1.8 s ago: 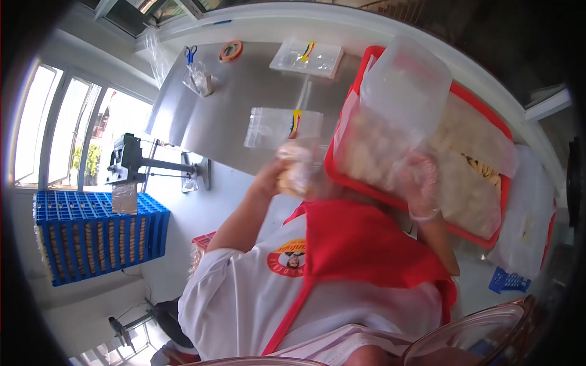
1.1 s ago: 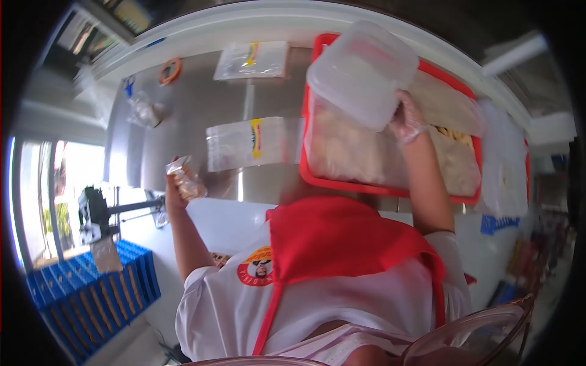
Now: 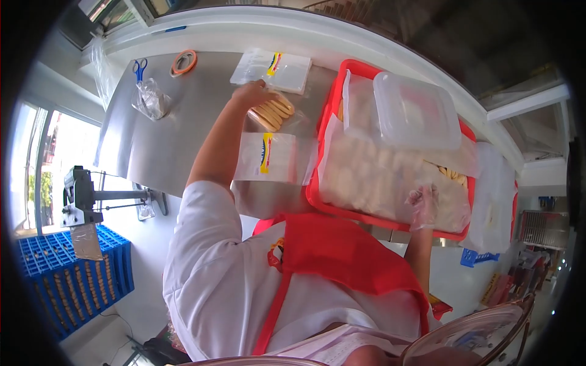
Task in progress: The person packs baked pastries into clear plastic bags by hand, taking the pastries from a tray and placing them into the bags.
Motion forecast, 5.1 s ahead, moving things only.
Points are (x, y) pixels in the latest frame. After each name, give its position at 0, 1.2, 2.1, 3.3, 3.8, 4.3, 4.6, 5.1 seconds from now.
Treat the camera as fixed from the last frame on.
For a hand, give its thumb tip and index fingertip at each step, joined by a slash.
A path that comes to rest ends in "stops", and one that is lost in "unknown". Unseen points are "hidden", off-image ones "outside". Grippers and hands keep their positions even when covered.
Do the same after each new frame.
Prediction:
clear plastic pastry bag: hidden hidden (279, 137) (375, 170) (369, 167) (375, 170) (375, 174) (376, 179)
white paper sheet: (389, 183) (389, 183) (397, 190) (444, 221) stops
left hand: (276, 95)/(264, 84) (295, 176)/(293, 170) (281, 129)/(270, 140) (379, 184)/(378, 181) (377, 185)/(375, 182) (375, 183)/(374, 181) (375, 183)/(373, 181) (374, 172)/(372, 170)
right hand: (426, 185)/(427, 183) (433, 196)/(436, 190) (428, 179)/(432, 172) (436, 174)/(441, 169) (431, 195)/(438, 179) (436, 199)/(442, 179) (437, 197)/(445, 183) (428, 198)/(442, 193)

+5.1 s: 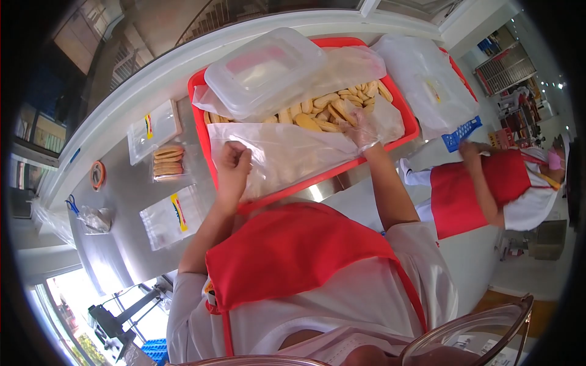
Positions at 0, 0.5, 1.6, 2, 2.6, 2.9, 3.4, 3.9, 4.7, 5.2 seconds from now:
clear plastic pastry bag: (255, 156) (262, 153) (264, 153) (257, 161) (246, 155) (235, 163) (234, 164) (234, 165) (244, 163) (241, 163)
bunch of oblong pastries: (343, 112) (342, 114) (284, 156) (257, 162) (248, 169) (234, 175) (236, 174) (238, 175) stops
bunch of oblong pastries: hidden hidden hidden hidden hidden hidden hidden (338, 99) (316, 93) (338, 108)
left hand: (248, 152)/(245, 152) (276, 173)/(280, 167) (306, 173)/(314, 155) (311, 195)/(326, 185) (239, 155)/(245, 140) (219, 162)/(230, 153) (219, 161)/(232, 154) (220, 160)/(233, 153) (237, 160)/(244, 155) (235, 160)/(242, 155)
right hand: (341, 127)/(353, 111) (343, 123)/(353, 109) (310, 165)/(302, 152) (285, 172)/(276, 150) (261, 187)/(258, 158) (320, 136)/(314, 128) (329, 115)/(324, 99) (334, 107)/(337, 105) (305, 104)/(321, 88) (334, 120)/(336, 98)

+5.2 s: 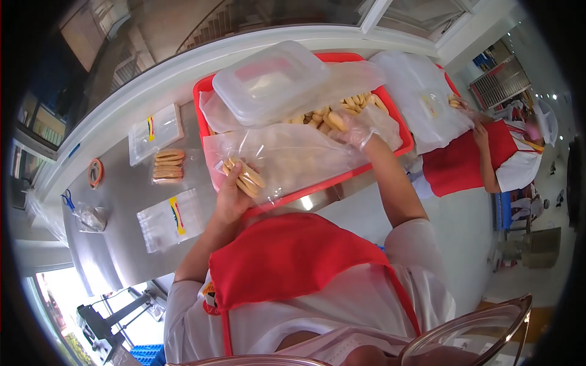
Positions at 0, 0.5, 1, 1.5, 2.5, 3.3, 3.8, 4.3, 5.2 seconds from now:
clear plastic pastry bag: (244, 168) (245, 169) (244, 169) (230, 165) (241, 161) (236, 164) (236, 165) (240, 167) (253, 180)
bunch of oblong pastries: (244, 178) (242, 177) (242, 178) (233, 176) (235, 172) (237, 182) (233, 180) (242, 183) (256, 196)
bunch of oblong pastries: (337, 121) (342, 120) (337, 114) (335, 113) (276, 154) (270, 142) (249, 153) (250, 160) (258, 175)
left hand: (238, 165)/(245, 162) (235, 165)/(243, 161) (231, 165)/(241, 160) (211, 166)/(224, 155) (221, 160)/(234, 146) (210, 194)/(236, 155) (213, 177)/(230, 155) (232, 176)/(245, 165) (240, 182)/(241, 168)
right hand: (334, 132)/(336, 111) (338, 130)/(347, 113) (335, 124)/(343, 110) (340, 126)/(344, 109) (287, 176)/(295, 147) (287, 163)/(299, 132) (263, 169)/(277, 143) (267, 168)/(271, 153) (271, 177)/(278, 166)

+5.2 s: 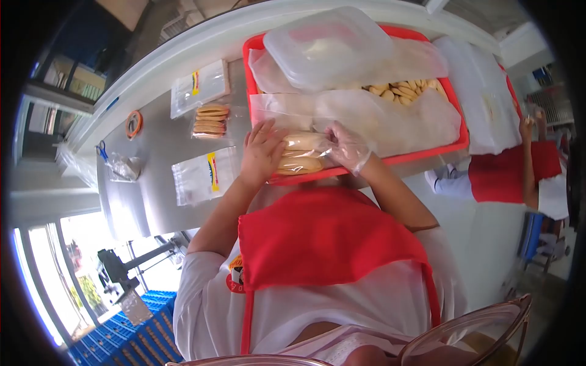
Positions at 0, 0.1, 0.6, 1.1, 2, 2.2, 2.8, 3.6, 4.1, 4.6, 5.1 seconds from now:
clear plastic pastry bag: (299, 146) (302, 150) (299, 153) (297, 152) (310, 148) (305, 150) (300, 151) (306, 158) (305, 163) (296, 173) (198, 116)
bunch of oblong pastries: (299, 164) (302, 166) (302, 165) (299, 164) (310, 160) (305, 162) (302, 162) (296, 166) (292, 168) (282, 177) hidden
bunch of oblong pastries: (304, 142) (304, 145) (302, 140) (303, 138) (322, 131) (312, 132) (299, 141) (322, 163) (320, 159) (315, 175) hidden
left hand: (284, 146)/(286, 132) (285, 150)/(287, 135) (293, 159)/(297, 132) (288, 164)/(297, 132) (292, 161)/(303, 138) (299, 155)/(307, 130) (307, 132)/(306, 128) (313, 148)/(308, 121) (298, 161)/(290, 140) (260, 143)/(284, 142) (203, 127)/(206, 116)
right hand: (318, 146)/(327, 136) (314, 148)/(326, 138) (308, 148)/(317, 125) (312, 152)/(315, 123) (333, 145)/(339, 113) (325, 142)/(330, 118) (317, 138)/(320, 134) (315, 122)/(325, 101) (307, 159)/(313, 128) (325, 147)/(327, 139) (360, 132)/(361, 127)

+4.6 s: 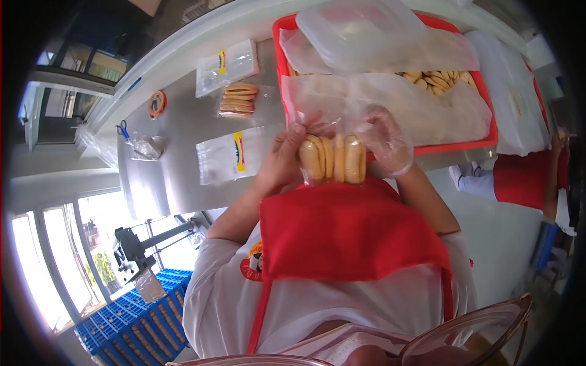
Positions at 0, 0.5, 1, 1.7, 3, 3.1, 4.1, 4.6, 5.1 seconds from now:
clear plastic pastry bag: (332, 154) (226, 94) (236, 95) (221, 100) stops
bunch of oblong pastries: hidden hidden hidden hidden (424, 70) (426, 68) (400, 95) (429, 82) (411, 83)
left hand: (294, 121)/(319, 121) (231, 105)/(234, 94) (250, 93)/(244, 75) (279, 139)/(275, 127) (320, 124)/(320, 120) (335, 124)/(333, 121) stops
right hand: (362, 129)/(365, 121) (395, 118)/(396, 113) (387, 122)/(388, 119) (400, 91)/(405, 81) (424, 80)/(425, 62) (420, 83)/(422, 65) (401, 109)/(406, 101) (426, 91)/(435, 82) (413, 90)/(422, 76)

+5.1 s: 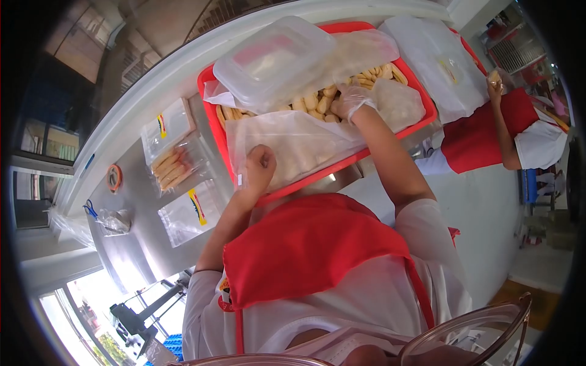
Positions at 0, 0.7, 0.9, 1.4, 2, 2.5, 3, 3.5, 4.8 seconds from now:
empty clear plastic bag: (256, 154) (256, 154) (255, 152) (254, 152) (253, 151) (265, 152) (270, 151) (279, 151) (256, 151)
bunch of oblong pastries: (333, 95) (337, 88) (353, 90) (353, 87) (359, 80) (317, 119) (312, 144) (317, 144) (341, 121)
left hand: (271, 157)/(270, 156) (272, 157)/(269, 155) (270, 157)/(269, 155) (269, 155)/(268, 154) (266, 154)/(263, 152) (277, 152)/(275, 145) (277, 147)/(281, 137) (299, 151)/(298, 138) (280, 173)/(271, 165)
right hand: (336, 102)/(343, 85) (335, 99)/(339, 84) (356, 92)/(361, 82) (354, 95)/(360, 83) (359, 87)/(368, 74) (332, 129)/(333, 109) (324, 158)/(320, 136) (333, 149)/(330, 130) (353, 127)/(352, 113)

